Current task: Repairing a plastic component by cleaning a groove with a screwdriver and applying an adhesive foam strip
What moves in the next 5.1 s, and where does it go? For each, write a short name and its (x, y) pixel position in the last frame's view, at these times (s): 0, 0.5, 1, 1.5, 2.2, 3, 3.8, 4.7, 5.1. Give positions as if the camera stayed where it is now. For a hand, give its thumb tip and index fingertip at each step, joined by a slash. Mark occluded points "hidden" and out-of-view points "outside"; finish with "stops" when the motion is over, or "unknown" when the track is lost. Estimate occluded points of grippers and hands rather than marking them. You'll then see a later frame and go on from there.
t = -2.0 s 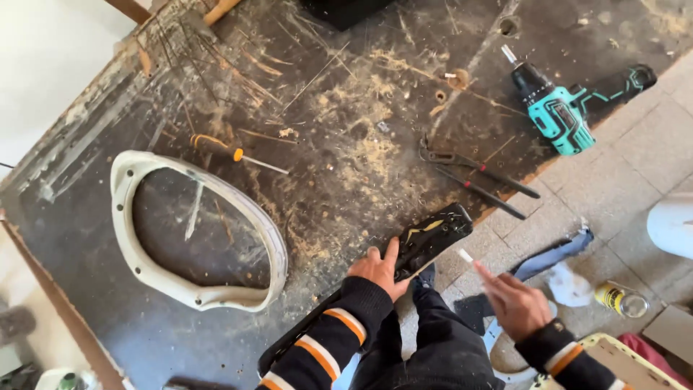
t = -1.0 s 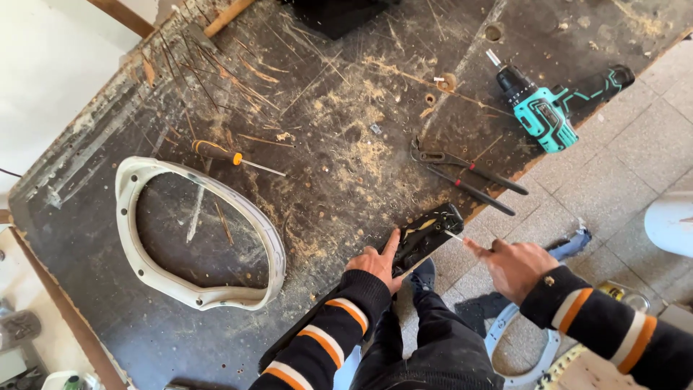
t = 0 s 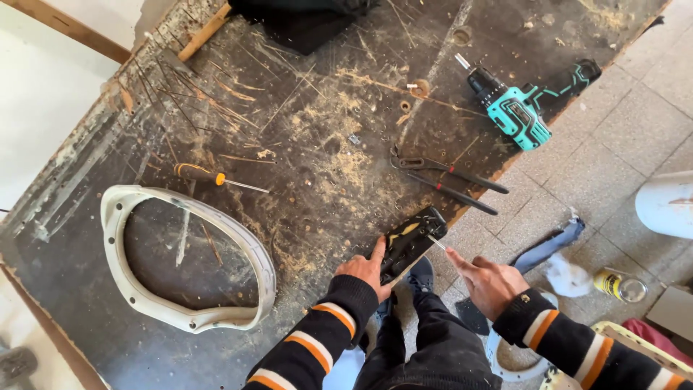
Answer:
long black plastic trim piece with yellow foam: (397, 252) (396, 251) (395, 256) (359, 257) (328, 243) (300, 221) (310, 230) (288, 238) (283, 246)
flat screwdriver with dark handle: (446, 250) (448, 242) (437, 253) (432, 225) hidden hidden hidden hidden (374, 210)
left hand: (390, 283)/(381, 236) (386, 284)/(381, 237) (387, 286)/(381, 235) (379, 280)/(344, 247) (300, 207)/(263, 190) (266, 171)/(261, 165) (250, 186)/(256, 187) (228, 181)/(225, 173) (201, 188)/(210, 181)
right hand: (465, 272)/(446, 250) (464, 257)/(449, 253) (448, 263)/(435, 248) (432, 246)/(433, 217) (321, 181)/(304, 144) (291, 156)/(294, 161) (309, 164)/(312, 162) (279, 167)/(276, 164) (256, 172)/(261, 175)

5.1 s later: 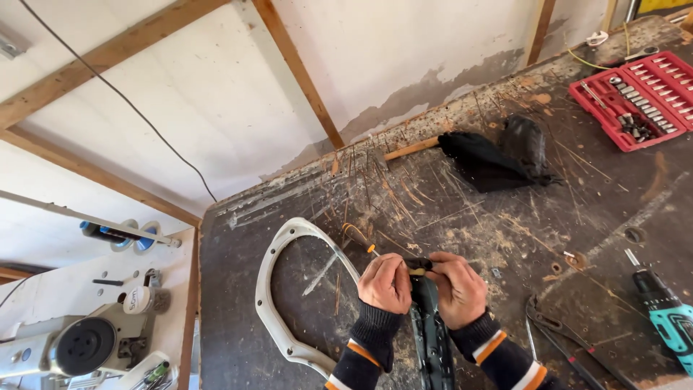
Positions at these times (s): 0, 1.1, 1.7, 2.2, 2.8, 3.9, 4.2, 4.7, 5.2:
long black plastic trim piece with yellow foam: (431, 336) (410, 342) (419, 348) (412, 351) (406, 347) (417, 324) (403, 294) (393, 292) (401, 308)
black and red groove-joint pliers: (572, 349) hidden hidden hidden hidden (578, 354) (457, 364) (429, 353) (443, 370)
left hand: (399, 263)/(401, 259) (382, 251)/(377, 265) (382, 311)/(382, 321) (393, 327)/(385, 342) (388, 324)/(386, 331) (357, 284)/(409, 271) (346, 285)/(390, 255) (332, 296)/(373, 250) (329, 265)/(349, 271)
right hand: (431, 268)/(434, 272) (408, 294)/(405, 273) (418, 279)/(419, 266) (398, 278)/(403, 268) (392, 269)/(394, 255) outside/(591, 364) outside/(460, 376) outside/(420, 361) outside

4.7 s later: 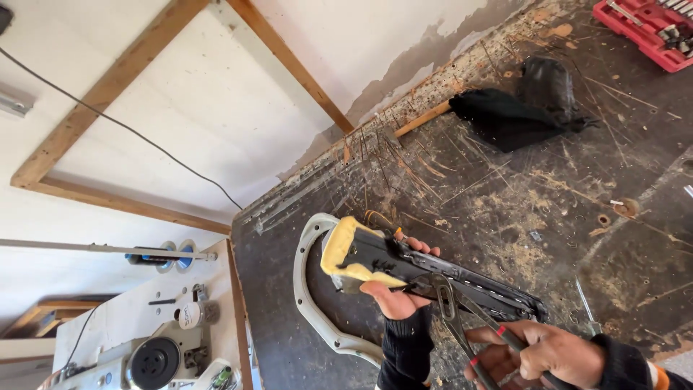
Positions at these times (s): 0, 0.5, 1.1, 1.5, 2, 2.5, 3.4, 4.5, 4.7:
long black plastic trim piece with yellow foam: (428, 276) (440, 289) (457, 298) (448, 288) (454, 293) (484, 295) (480, 309) (483, 310) (490, 301)
black and red groove-joint pliers: (476, 330) (494, 343) (526, 381) (549, 354) (517, 349) (516, 351) (521, 354) (537, 344) (520, 336)
left hand: (365, 291)/(400, 236) (358, 257)/(380, 260) (458, 373)/(472, 362) (467, 340)/(475, 328) (452, 337)/(445, 333) (470, 361)/(470, 349) (476, 357)/(488, 346) (473, 384)/(500, 375) (489, 381)/(518, 371)
right hand: (527, 373)/(468, 340) (517, 373)/(505, 369) outside (554, 383)/(544, 361) (549, 384)/(527, 343) (537, 386)/(535, 369) (538, 381)/(537, 377) (540, 379)/(539, 368) (516, 368)/(515, 367)

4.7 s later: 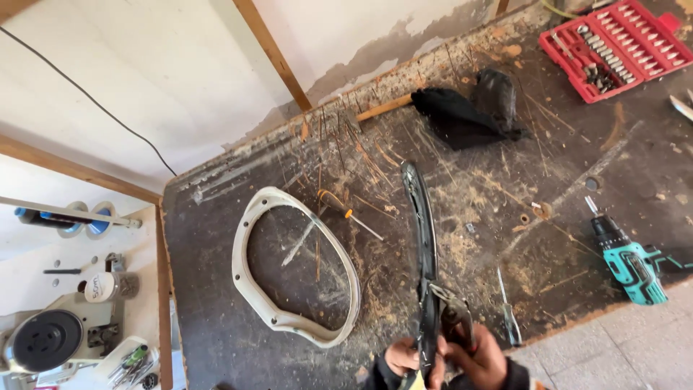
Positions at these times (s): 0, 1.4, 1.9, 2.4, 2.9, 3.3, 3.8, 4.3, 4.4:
long black plastic trim piece with yellow foam: (428, 287) (415, 274) (427, 291) (430, 287) (432, 285) (432, 285) (429, 284) (424, 283) (423, 282)
flat screwdriver with dark handle: (507, 309) (507, 309) (512, 313) (472, 332) (461, 336) (460, 338) (455, 332) (446, 324) (443, 321)
black and red groove-joint pliers: (455, 316) (557, 282) stops
left hand: (419, 359)/(444, 351) (415, 323)/(405, 340) (421, 324)/(414, 338) (437, 320)/(425, 337) (435, 320)/(427, 336) (436, 322)/(429, 335) (436, 324)/(430, 335) (445, 326)/(433, 336) (444, 324)/(436, 333)
right hand: (445, 346)/(444, 346) (437, 333)/(445, 321) (498, 331)/(517, 315) (485, 358)/(476, 331) (477, 363)/(461, 338) (474, 371)/(464, 340) (462, 364)/(457, 335) (459, 352)/(450, 323) (450, 343)/(447, 325)

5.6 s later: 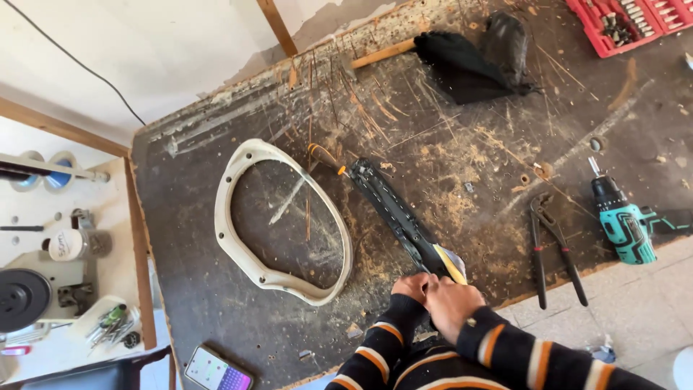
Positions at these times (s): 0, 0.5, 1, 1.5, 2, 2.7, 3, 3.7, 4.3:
long black plastic trim piece with yellow foam: (414, 241) (420, 247) (422, 249) (419, 257) (411, 244) (445, 226) (438, 220) (438, 213) (406, 233)
flat screwdriver with dark handle: hidden (461, 267) (494, 265) (478, 259) stops
black and red groove-joint pliers: (552, 244) (552, 244) (552, 244) (552, 244) (550, 274) (475, 304) (474, 305) (462, 311) (459, 296)
left hand: (435, 282)/(422, 294) (432, 284)/(415, 294) (417, 270)/(408, 280) (425, 280)/(418, 290) (424, 276)/(421, 270) (410, 266)/(414, 251) (408, 268)/(411, 263) (401, 251)/(408, 243) (407, 263)/(402, 278)
right hand: (431, 291)/(433, 284) (459, 268)/(463, 266) (468, 297)/(488, 295) (508, 273)/(538, 248) (543, 307)/(541, 293) (501, 336)/(481, 329) (482, 338)/(483, 337) (493, 348)/(467, 327) (471, 324)/(468, 319)

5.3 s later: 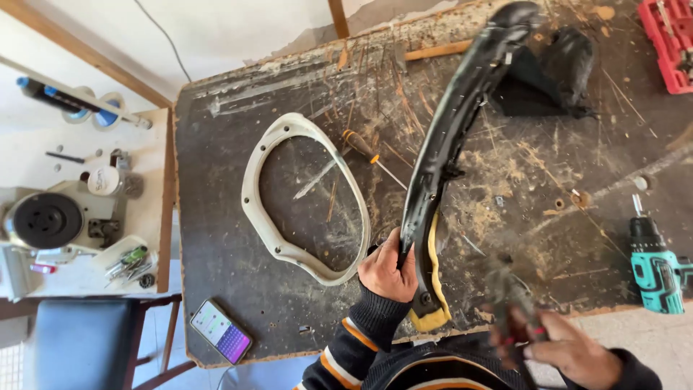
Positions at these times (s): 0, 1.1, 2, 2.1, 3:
long black plastic trim piece with yellow foam: (435, 173) (389, 210) (421, 236) (415, 240) (424, 230)
black and red groove-joint pliers: (515, 309) (528, 282) (566, 274) (566, 274) (509, 296)
left hand: (411, 246)/(400, 226) (389, 239)/(386, 253) (414, 261)/(410, 252) (413, 254)/(409, 247) (413, 241)/(403, 246)
right hand: (513, 338)/(491, 317) (513, 297)/(517, 288) (447, 250)/(462, 265) (442, 254)/(454, 268) (507, 326)/(503, 317)

